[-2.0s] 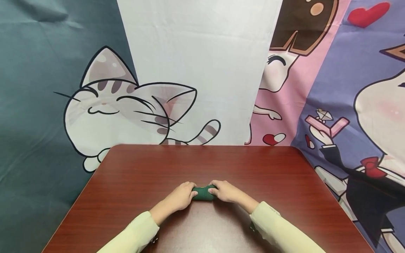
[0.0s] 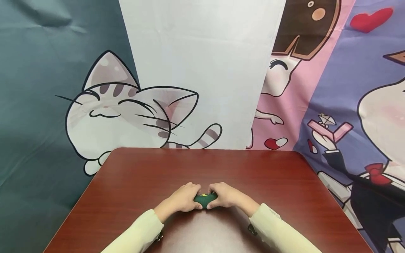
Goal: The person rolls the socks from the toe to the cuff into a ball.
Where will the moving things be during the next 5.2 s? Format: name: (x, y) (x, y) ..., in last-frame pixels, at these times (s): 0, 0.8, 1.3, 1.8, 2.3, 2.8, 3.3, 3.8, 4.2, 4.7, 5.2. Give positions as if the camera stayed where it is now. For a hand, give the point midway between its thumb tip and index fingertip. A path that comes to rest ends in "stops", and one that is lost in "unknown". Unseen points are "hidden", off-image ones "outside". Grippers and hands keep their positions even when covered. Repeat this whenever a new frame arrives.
dark green rolled socks: (205, 200) (207, 193) (211, 195) (217, 189) (212, 186) (209, 186) (211, 194) (213, 196) (212, 194) (218, 194) (212, 182)
left hand: (200, 204) (202, 196) (205, 194) (202, 186) (209, 184) (207, 182) (212, 191) (214, 194) (209, 194) (214, 200) (209, 175)
right hand: (208, 204) (208, 196) (213, 196) (220, 191) (215, 190) (211, 198) (216, 195) (219, 190) (222, 182) (213, 179) (212, 177)

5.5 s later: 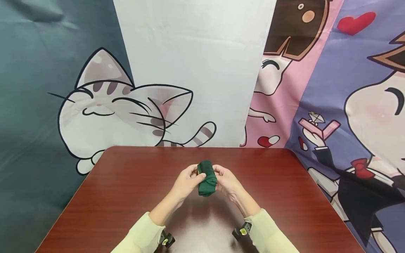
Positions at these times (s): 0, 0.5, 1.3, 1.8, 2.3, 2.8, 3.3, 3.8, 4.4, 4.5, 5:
dark green rolled socks: (206, 179) (204, 176) (202, 182) (200, 177) (199, 172) (203, 171) (204, 169) (206, 165) (205, 163) (203, 162) (205, 169)
left hand: (204, 172) (200, 170) (201, 175) (199, 172) (195, 166) (199, 165) (200, 164) (200, 163) (199, 162) (199, 161) (201, 165)
right hand: (206, 174) (210, 168) (211, 180) (213, 182) (201, 195) (207, 190) (206, 188) (213, 181) (209, 185) (208, 184) (211, 164)

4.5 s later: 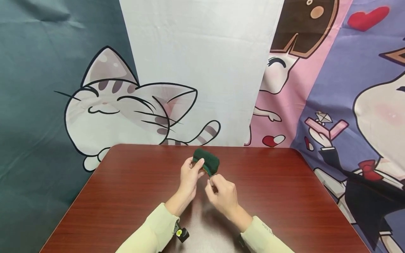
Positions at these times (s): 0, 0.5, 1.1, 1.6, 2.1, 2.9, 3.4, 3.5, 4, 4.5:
dark green rolled socks: (207, 162) (209, 168) (211, 175) (210, 178) (209, 181) (209, 186) (210, 188) (210, 189) stops
left hand: (202, 160) (205, 164) (207, 169) (206, 172) (206, 176) (206, 181) (207, 183) stops
right hand: (212, 184) (215, 164) (214, 169) (213, 175) (212, 178) (213, 182) (213, 185) stops

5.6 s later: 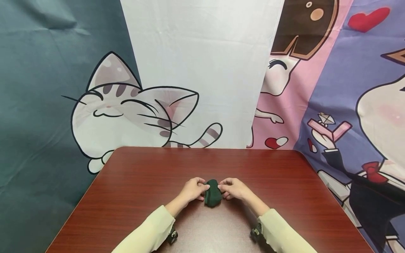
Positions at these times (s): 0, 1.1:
left hand: (207, 186) (199, 182)
right hand: (218, 188) (227, 185)

